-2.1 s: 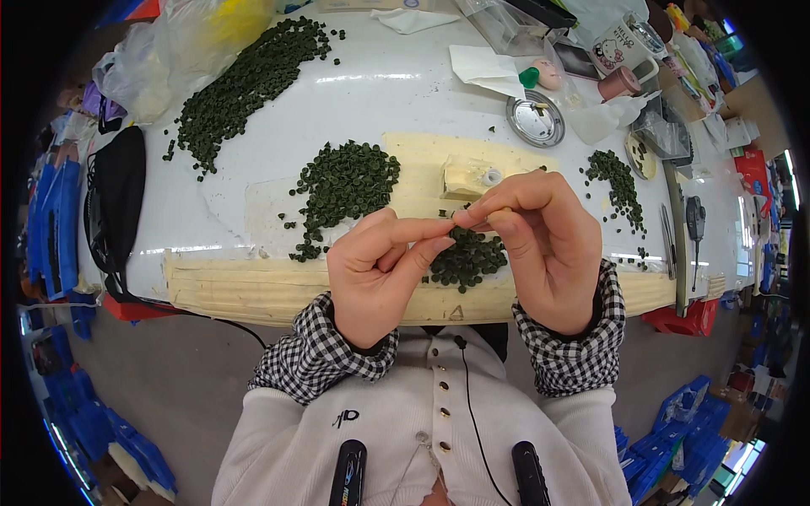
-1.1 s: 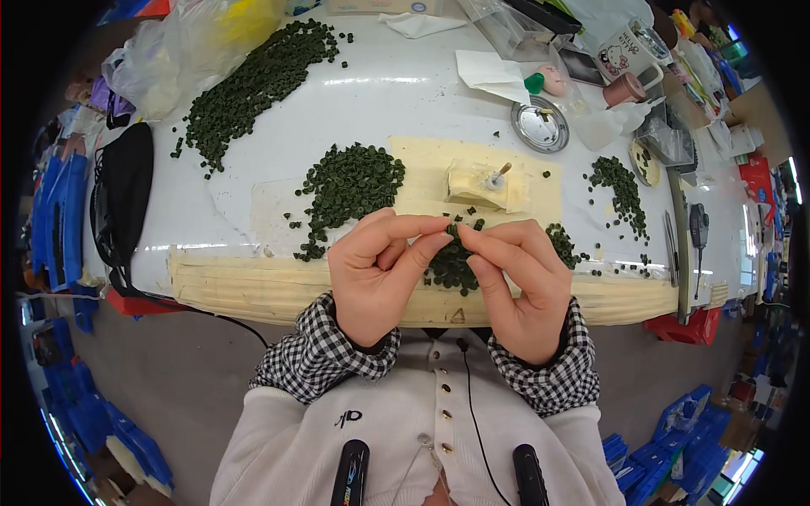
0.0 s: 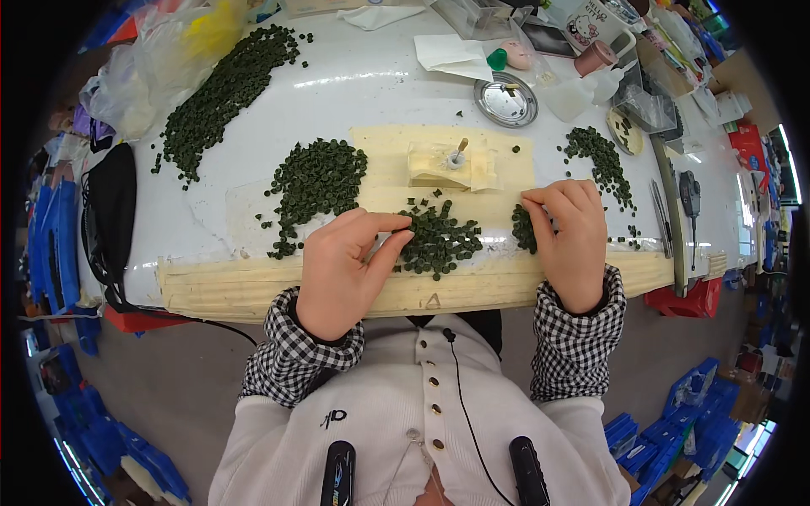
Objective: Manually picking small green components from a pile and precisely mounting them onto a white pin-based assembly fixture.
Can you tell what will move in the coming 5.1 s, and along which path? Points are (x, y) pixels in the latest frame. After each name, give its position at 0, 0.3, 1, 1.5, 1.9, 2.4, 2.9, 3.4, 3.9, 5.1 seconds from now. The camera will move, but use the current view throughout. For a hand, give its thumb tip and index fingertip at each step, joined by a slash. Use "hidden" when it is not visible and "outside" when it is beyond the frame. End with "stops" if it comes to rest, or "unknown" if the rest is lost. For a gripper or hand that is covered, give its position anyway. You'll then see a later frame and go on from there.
handful of small green components: hidden (337, 224) (370, 250) (352, 271) hidden hidden hidden hidden hidden (383, 223)
left hand: (400, 239)/(400, 228) (337, 195)/(348, 181) (365, 215)/(395, 200) (354, 228)/(376, 220) (356, 247)/(377, 237) (393, 220)/(413, 206) (416, 206)/(433, 186) (411, 203)/(425, 186) (407, 204)/(424, 185) (422, 222)/(430, 197)
right hand: (536, 203)/(539, 198) (543, 194)/(550, 195) (515, 208)/(517, 192) (523, 197)/(524, 183) (526, 190)/(528, 178) (516, 200)/(517, 184) (464, 217)/(458, 195) (460, 214)/(458, 196) (457, 210)/(458, 189) (455, 209)/(458, 198)

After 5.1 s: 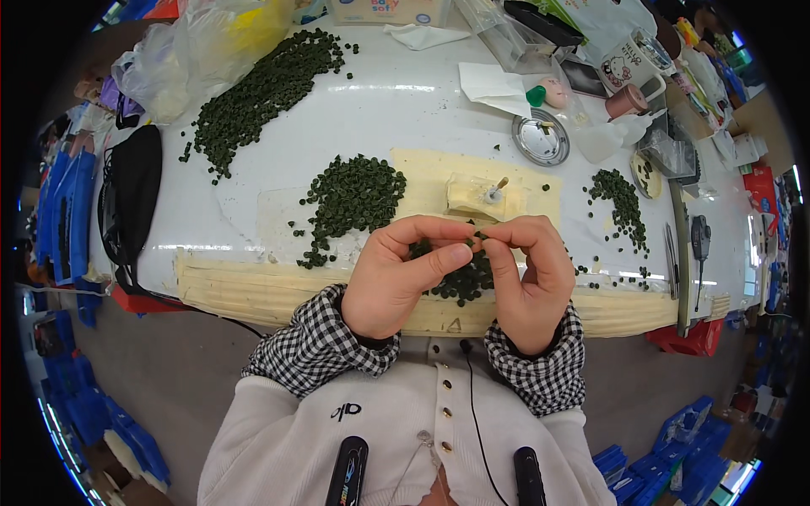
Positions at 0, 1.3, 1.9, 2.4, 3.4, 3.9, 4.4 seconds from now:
needle tool with brown handle: (501, 183) (501, 183) (501, 183) (501, 183) (501, 183) (508, 224) (493, 227)
handful of small green components: (419, 248) (410, 244) (404, 256) stops
right hand: (488, 242)/(492, 232) (473, 262)/(477, 237) (474, 265)/(476, 237) (475, 262)/(479, 236) (523, 197)/(531, 174) (532, 208)/(535, 200) (512, 214)/(505, 208)

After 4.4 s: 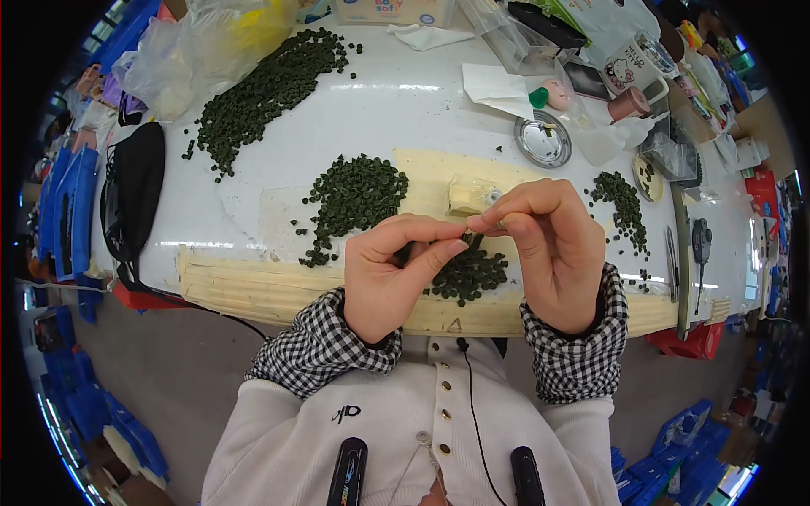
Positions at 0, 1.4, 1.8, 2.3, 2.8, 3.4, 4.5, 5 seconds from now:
needle tool with brown handle: (495, 228) (503, 186) stops
right hand: (513, 215)/(506, 209) (479, 238)/(481, 226) (476, 238)/(478, 225) (476, 244)/(479, 231) (476, 247)/(480, 233) (472, 255)/(471, 231) (478, 260)/(476, 240) (482, 262)/(481, 243)

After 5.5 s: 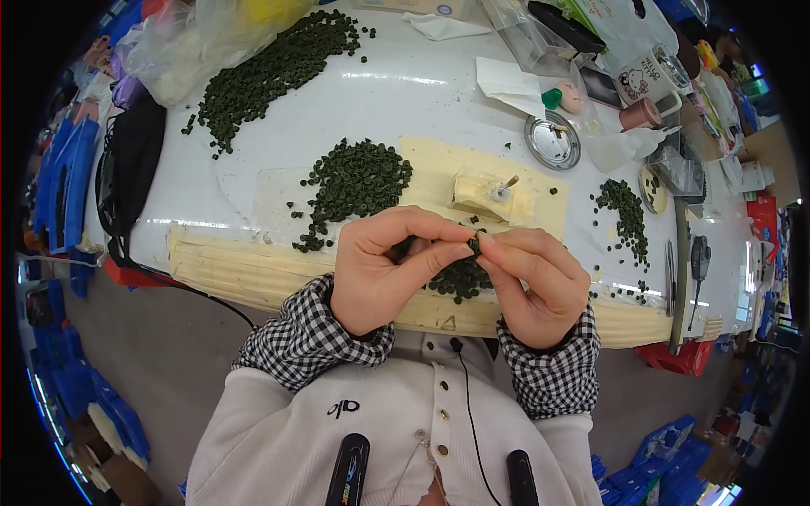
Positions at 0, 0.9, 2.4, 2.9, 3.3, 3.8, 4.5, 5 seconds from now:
small green component: (473, 243) (475, 240) (475, 246) (477, 248) (477, 248) (476, 249) (485, 242) (489, 246)

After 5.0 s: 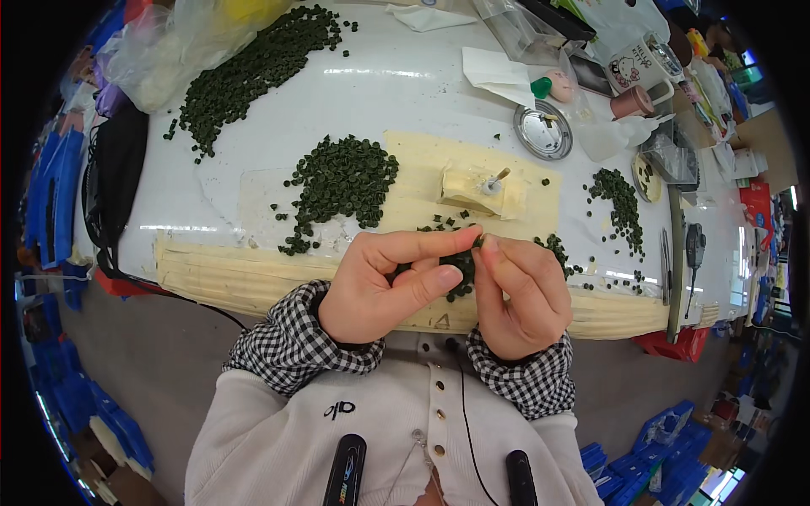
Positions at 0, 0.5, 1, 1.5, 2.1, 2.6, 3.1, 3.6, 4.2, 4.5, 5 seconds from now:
small green component: (480, 242) (472, 249) (466, 255) hidden hidden hidden hidden hidden hidden hidden hidden
small green component: hidden hidden hidden hidden hidden hidden hidden (512, 268) (494, 265) (468, 266) (469, 267)
handful of small green components: hidden hidden hidden hidden (362, 246) (396, 270) hidden hidden (407, 263) (410, 265) (403, 269)
left hand: (450, 277)/(471, 232) (448, 273)/(466, 235) (446, 268)/(460, 241) (432, 258)/(439, 242) (363, 208)/(395, 206) (405, 231)/(440, 216) (417, 242)/(449, 231) (426, 251)/(455, 240) (439, 262)/(458, 246) (448, 273)/(460, 253) (456, 277)/(458, 259)
right hand: (479, 258)/(489, 239) (471, 263)/(481, 241) (468, 268)/(475, 248) (567, 243)/(571, 236) (545, 233)/(551, 233) (543, 241)/(547, 235) (548, 243)/(554, 234) (509, 280)/(506, 249) (489, 277)/(489, 251) (480, 275)/(484, 249) (476, 272)/(483, 250)

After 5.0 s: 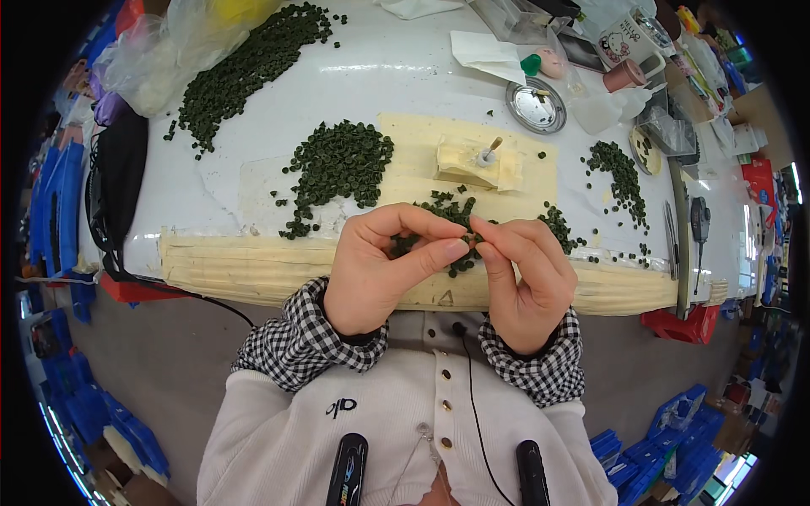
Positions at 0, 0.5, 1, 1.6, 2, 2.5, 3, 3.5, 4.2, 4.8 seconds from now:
needle tool with brown handle: (495, 144) (495, 144) (495, 144) (495, 144) (495, 144) (495, 144) (495, 144) (495, 144) (496, 191) (492, 147)
small green component: (468, 239) (469, 239) (469, 224) (467, 225) (464, 221) (464, 219) (464, 223) (457, 215) (459, 214) (430, 212)
left hand: (456, 249)/(457, 232) (456, 249)/(458, 234) (451, 236)/(454, 214) (445, 238)/(452, 210) (441, 234)/(452, 209) (447, 233)/(454, 209) (446, 236)/(452, 210) (442, 230)/(447, 202) (442, 228)/(448, 202) (413, 209)/(445, 210)
right hand: (476, 245)/(481, 220) (472, 248)/(479, 218) (471, 251)/(479, 206) (474, 251)/(479, 210) (473, 251)/(473, 214) (472, 252)/(471, 216) (473, 254)/(473, 215) (517, 148)/(522, 130) (521, 178)/(510, 168) (507, 150)/(515, 144)

